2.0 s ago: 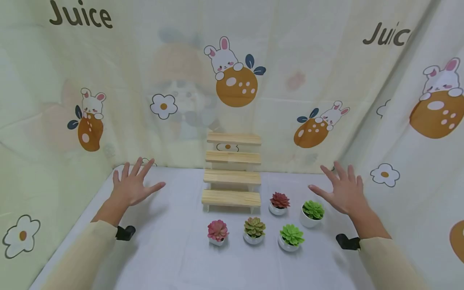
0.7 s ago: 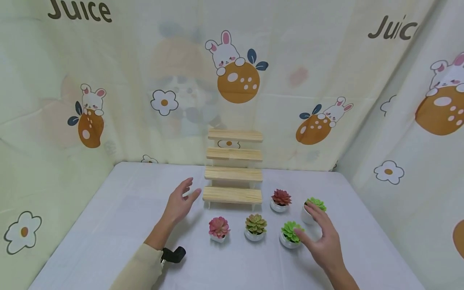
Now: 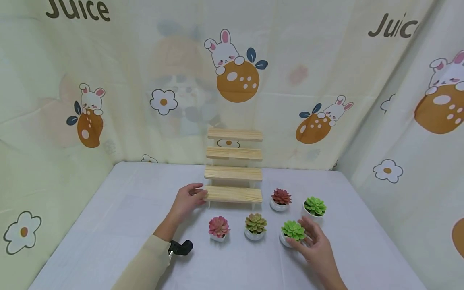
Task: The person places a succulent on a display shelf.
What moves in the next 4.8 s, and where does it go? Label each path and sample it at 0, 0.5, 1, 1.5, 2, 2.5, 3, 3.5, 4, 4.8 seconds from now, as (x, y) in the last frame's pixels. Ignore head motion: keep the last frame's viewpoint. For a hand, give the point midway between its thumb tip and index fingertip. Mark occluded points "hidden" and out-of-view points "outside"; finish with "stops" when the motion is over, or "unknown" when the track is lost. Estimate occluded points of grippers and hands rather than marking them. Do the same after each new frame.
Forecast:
green succulent in short round white pot: (292, 234) (292, 234) (292, 234) (292, 233) (288, 227) (284, 218) (278, 208) (271, 199) (265, 191) (252, 177)
right hand: (299, 222) (297, 227) (294, 229) (295, 228) (291, 222) (287, 213) (282, 205) (276, 197) (270, 191) (258, 177)

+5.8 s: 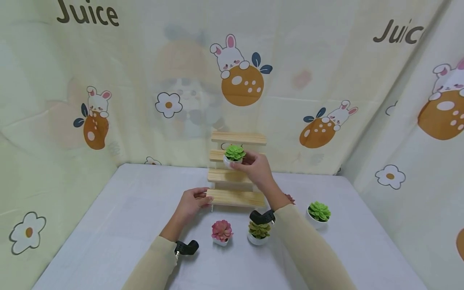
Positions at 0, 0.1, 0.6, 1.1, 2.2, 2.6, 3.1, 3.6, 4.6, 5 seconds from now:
green succulent in short round white pot: (234, 155) (232, 152) (229, 139) (228, 131) stops
right hand: (241, 158) (239, 155) (235, 141) (234, 134) (234, 131) (235, 132) (245, 135) (261, 144) (291, 189) (304, 203)

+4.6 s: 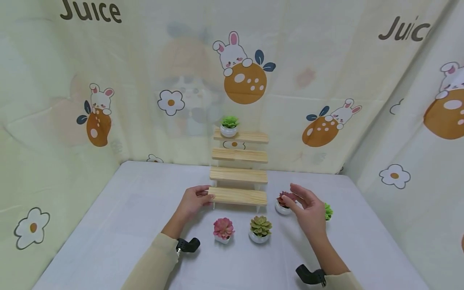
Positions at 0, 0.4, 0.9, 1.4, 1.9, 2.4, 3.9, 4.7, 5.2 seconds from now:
green succulent in tall white pot: (327, 213) (327, 213) (327, 213) (327, 213) (319, 213) (318, 212) (306, 197) (291, 184) (280, 173)
right hand: (293, 188) (307, 202) (329, 205) (329, 206) (324, 211) (323, 211) (311, 195) (295, 182) (284, 172)

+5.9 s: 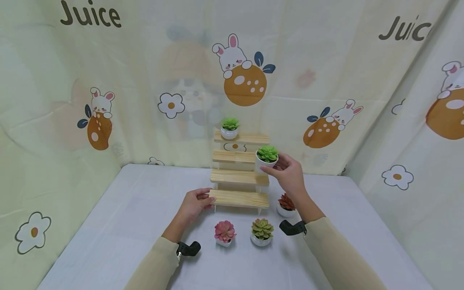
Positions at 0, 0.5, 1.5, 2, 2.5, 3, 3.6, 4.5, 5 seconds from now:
green succulent in tall white pot: (266, 159) (260, 144) (258, 128) stops
right hand: (272, 158) (267, 145) (266, 129) (267, 128) (270, 131) (278, 143) (293, 167) (297, 198) (296, 204)

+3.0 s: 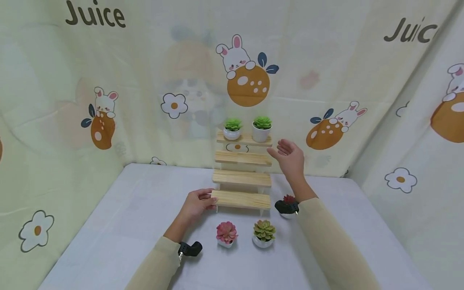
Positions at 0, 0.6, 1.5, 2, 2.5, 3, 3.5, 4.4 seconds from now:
right hand: (281, 144) (295, 168) (300, 200) (298, 205) (296, 205) (295, 206) (295, 205) (293, 201)

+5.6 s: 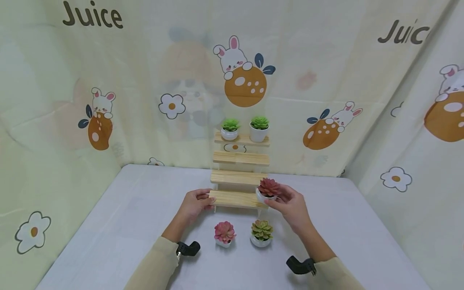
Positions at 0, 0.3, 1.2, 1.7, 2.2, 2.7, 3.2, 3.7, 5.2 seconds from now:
dark red succulent in white pot: (268, 190) (261, 187) (244, 173) (236, 165) (233, 155) (230, 151) stops
right hand: (274, 190) (268, 187) (251, 173) (243, 166) (240, 157) (237, 153) (236, 152) (236, 150) (249, 167)

